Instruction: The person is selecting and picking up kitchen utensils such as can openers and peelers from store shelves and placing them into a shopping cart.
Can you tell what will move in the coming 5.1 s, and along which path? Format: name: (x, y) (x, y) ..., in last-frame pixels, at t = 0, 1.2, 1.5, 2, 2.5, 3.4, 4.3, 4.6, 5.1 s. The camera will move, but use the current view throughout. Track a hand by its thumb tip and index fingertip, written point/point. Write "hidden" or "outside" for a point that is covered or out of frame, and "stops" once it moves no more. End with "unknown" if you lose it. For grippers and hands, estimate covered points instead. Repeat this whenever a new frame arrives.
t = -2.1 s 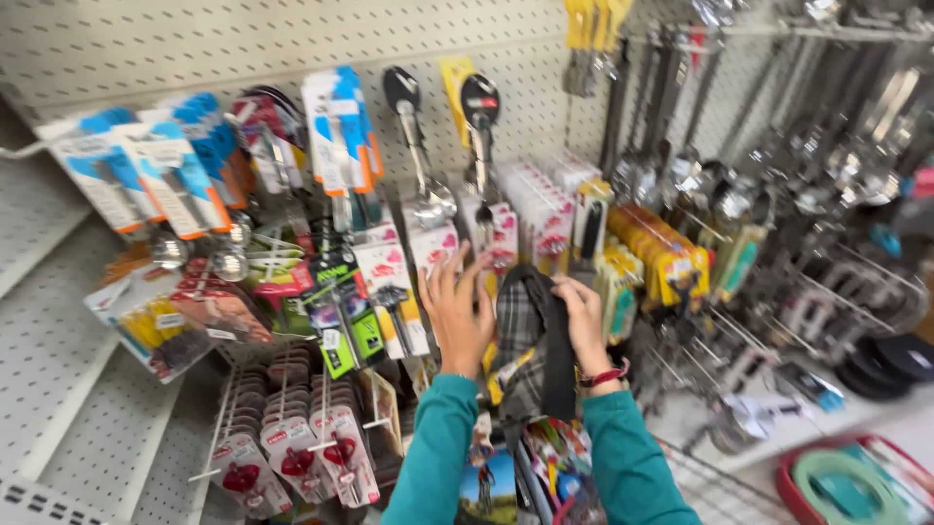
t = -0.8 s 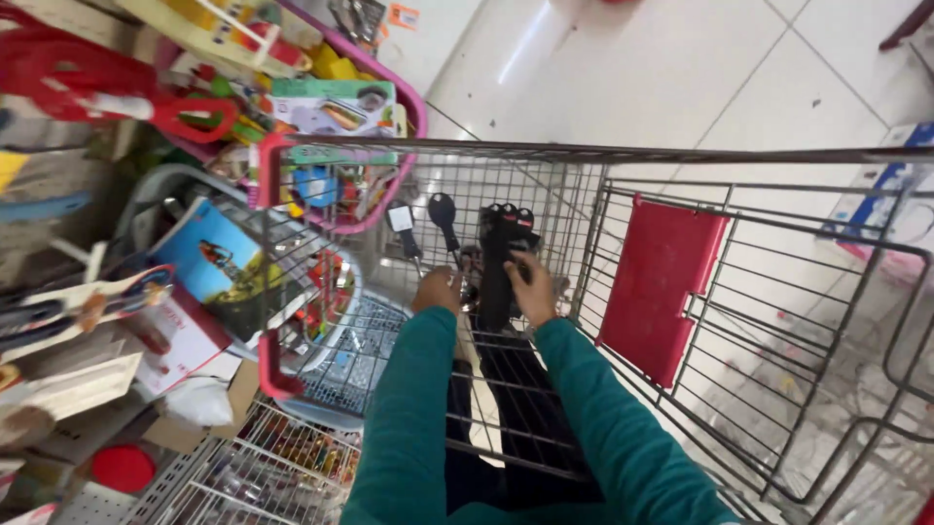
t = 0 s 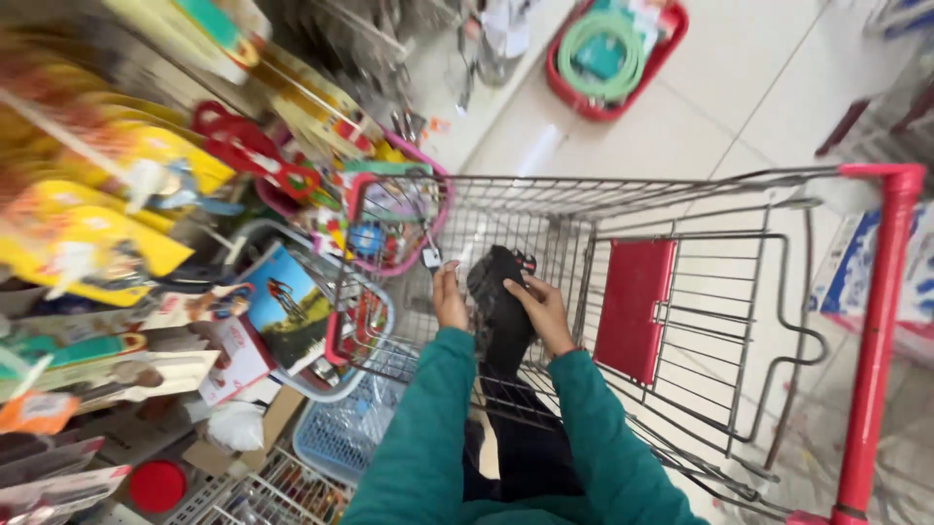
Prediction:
dark plaid cloth: (502, 309) outside outside outside outside outside hidden hidden outside
left hand: (448, 270)/(457, 265) outside outside outside outside unknown
right hand: (511, 285)/(511, 278) outside outside unknown

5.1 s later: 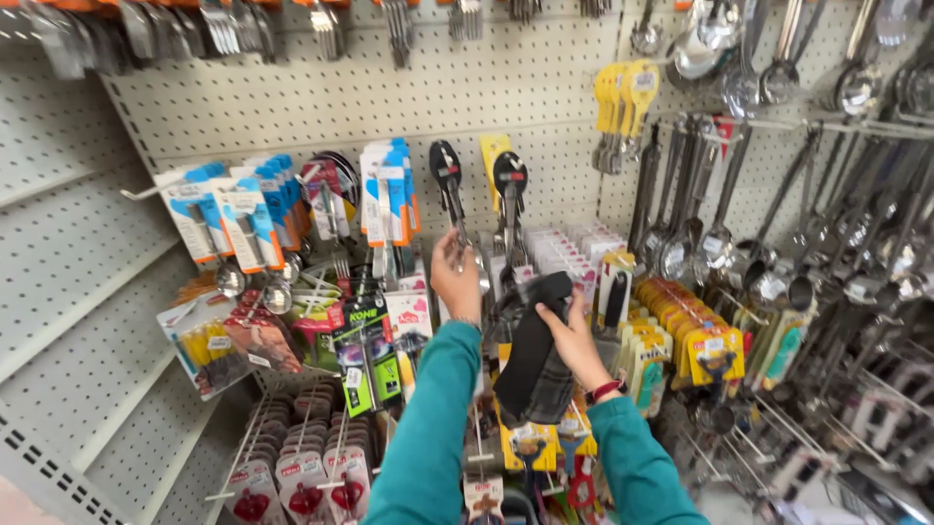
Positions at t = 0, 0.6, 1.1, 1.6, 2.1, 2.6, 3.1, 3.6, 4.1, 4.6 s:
dark plaid cloth: (536, 354) outside outside outside outside outside outside outside outside (543, 473)
steel spoon with black tag: (455, 204) hidden hidden hidden hidden hidden hidden (477, 250) stops
steel spoon with black tag: hidden hidden outside outside outside outside (556, 523) (443, 432) (456, 408) (486, 405)
left hand: (469, 248)/(457, 234) outside outside outside outside outside outside (458, 476)/(463, 460) (466, 450)/(471, 435) (486, 434)/(487, 418)
right hand: (542, 307)/(558, 287) outside outside outside outside outside outside outside/(499, 524) (496, 490)/(501, 468) (565, 412)/(560, 397)

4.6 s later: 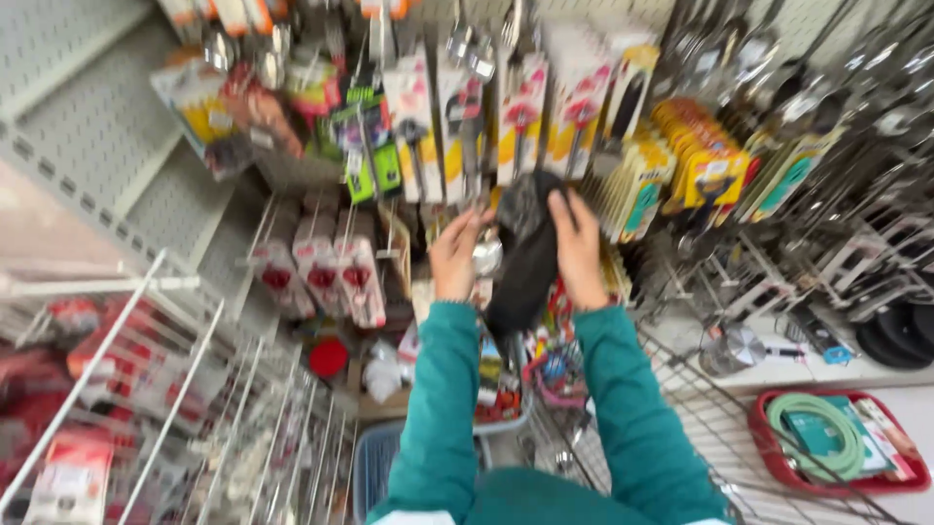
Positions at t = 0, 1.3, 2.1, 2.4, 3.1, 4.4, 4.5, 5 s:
dark plaid cloth: (525, 255) (514, 192) (477, 96) (488, 84) (502, 111) (616, 446) (610, 440) (612, 450)
steel spoon with black tag: (477, 197) (503, 162) outside outside outside hidden hidden hidden
left hand: (474, 222)/(477, 209) (490, 222)/(493, 216) (456, 40)/(454, 43) (465, 14)/(460, 19) (466, 19)/(459, 24) (577, 453)/(573, 435) (572, 450)/(567, 433) (585, 446)/(582, 445)
right hand: (556, 197)/(554, 187) (507, 131)/(515, 118) (455, 21)/outside outside (503, 46)/(518, 21) (621, 436)/(629, 431) (614, 430)/(622, 424) (620, 440)/(627, 438)

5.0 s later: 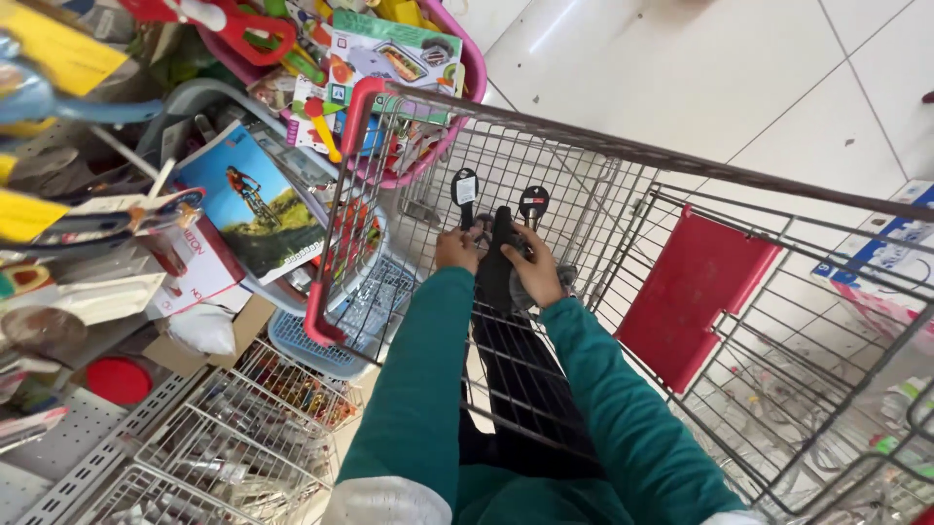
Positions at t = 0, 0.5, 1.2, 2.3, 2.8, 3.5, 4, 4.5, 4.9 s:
dark plaid cloth: (501, 265) (471, 379) outside outside outside hidden hidden hidden outside
steel spoon with black tag: (467, 219) (436, 345) outside outside hidden hidden hidden hidden hidden
left hand: (468, 233)/(464, 231) (422, 285)/(438, 261) outside outside outside unknown
right hand: (503, 247)/(508, 224) (472, 351)/(472, 324) outside unknown

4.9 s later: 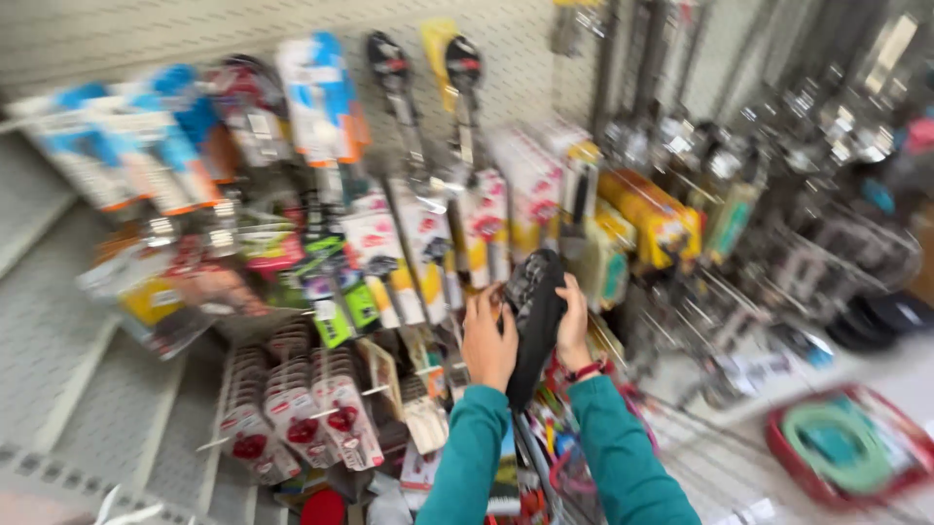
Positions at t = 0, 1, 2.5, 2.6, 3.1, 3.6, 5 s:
dark plaid cloth: (534, 321) outside (637, 475) (612, 466) (471, 478) (447, 485) (467, 365)
steel spoon with black tag: hidden outside (599, 417) (570, 399) (426, 372) (364, 383) (431, 298)
left hand: (506, 306)/(493, 284) outside (611, 443)/(613, 440) (585, 425)/(590, 419) (442, 409)/(443, 393) (385, 413)/(387, 392) (434, 342)/(414, 333)
right hand: (566, 294)/(558, 288) outside (645, 468)/(649, 451) (607, 465)/(618, 443) (463, 464)/(467, 430) (437, 452)/(459, 408) (455, 315)/(463, 287)

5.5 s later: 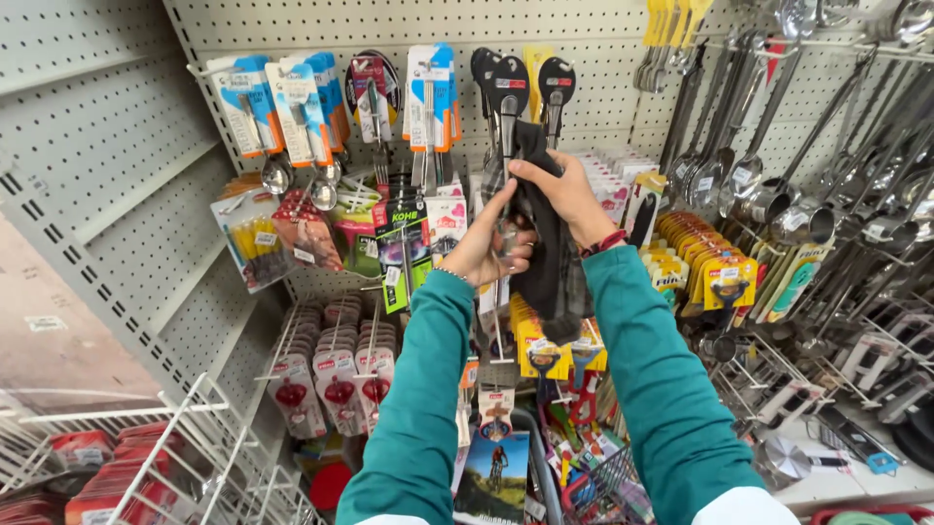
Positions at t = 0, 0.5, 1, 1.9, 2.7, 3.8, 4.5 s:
dark plaid cloth: (549, 241) (534, 217) (539, 219) (619, 448) outside outside (640, 491)
steel spoon with black tag: outside outside outside outside outside outside (567, 449)
left hand: (512, 181)/(520, 222) (500, 153)/(514, 186) (502, 163)/(513, 189) (578, 361)/(573, 357) outside outside (573, 469)/(585, 489)
right hand: (515, 166)/(514, 167) (507, 128)/(510, 138) (510, 144)/(512, 144) (645, 394)/(641, 392) outside outside (637, 480)/(657, 452)

